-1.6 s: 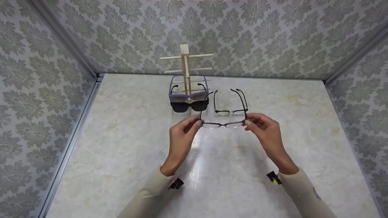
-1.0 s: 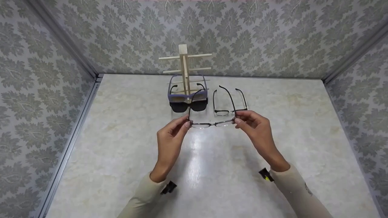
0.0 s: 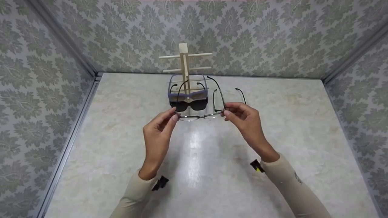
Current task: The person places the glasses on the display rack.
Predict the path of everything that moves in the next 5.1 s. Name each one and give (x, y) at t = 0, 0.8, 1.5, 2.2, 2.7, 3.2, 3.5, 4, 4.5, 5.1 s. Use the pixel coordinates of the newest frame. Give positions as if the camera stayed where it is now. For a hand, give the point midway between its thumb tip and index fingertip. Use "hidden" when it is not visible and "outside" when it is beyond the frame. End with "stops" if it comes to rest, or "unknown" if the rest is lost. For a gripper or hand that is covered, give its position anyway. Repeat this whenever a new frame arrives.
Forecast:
black full-rim eyeglasses: (201, 117) (195, 107) (193, 100) (190, 93) (189, 88) (187, 85) stops
left hand: (173, 111) (169, 101) (167, 93) (164, 87) (163, 81) (163, 78) (163, 77) (163, 78) (162, 77) (156, 89)
right hand: (221, 108) (213, 97) (210, 90) (206, 83) (205, 79) (203, 76) (203, 76) (203, 76) (204, 76) (220, 88)

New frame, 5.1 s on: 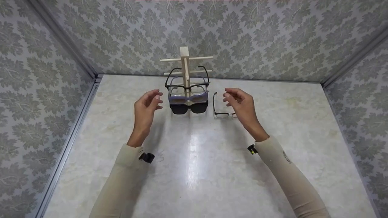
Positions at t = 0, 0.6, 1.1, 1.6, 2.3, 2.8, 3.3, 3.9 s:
left hand: (157, 92) (157, 111) (163, 121) (173, 122) (189, 119) (200, 118) (207, 119) (210, 117)
right hand: (221, 91) (237, 103) (245, 110) (252, 114) (248, 111) stops

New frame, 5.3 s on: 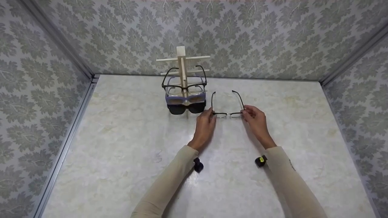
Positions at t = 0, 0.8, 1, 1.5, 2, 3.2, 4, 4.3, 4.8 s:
half-rim eyeglasses with silver bridge: (229, 114) (232, 120) (233, 119) (233, 115) (234, 107) (208, 86) (187, 76) (184, 71) (183, 73)
left hand: (211, 110) (216, 117) (216, 116) (215, 110) (214, 102) (178, 80) (157, 70) (155, 66) (156, 67)
right hand: (240, 108) (243, 114) (245, 113) (247, 109) (251, 101) (229, 77) (208, 66) (205, 63) (202, 64)

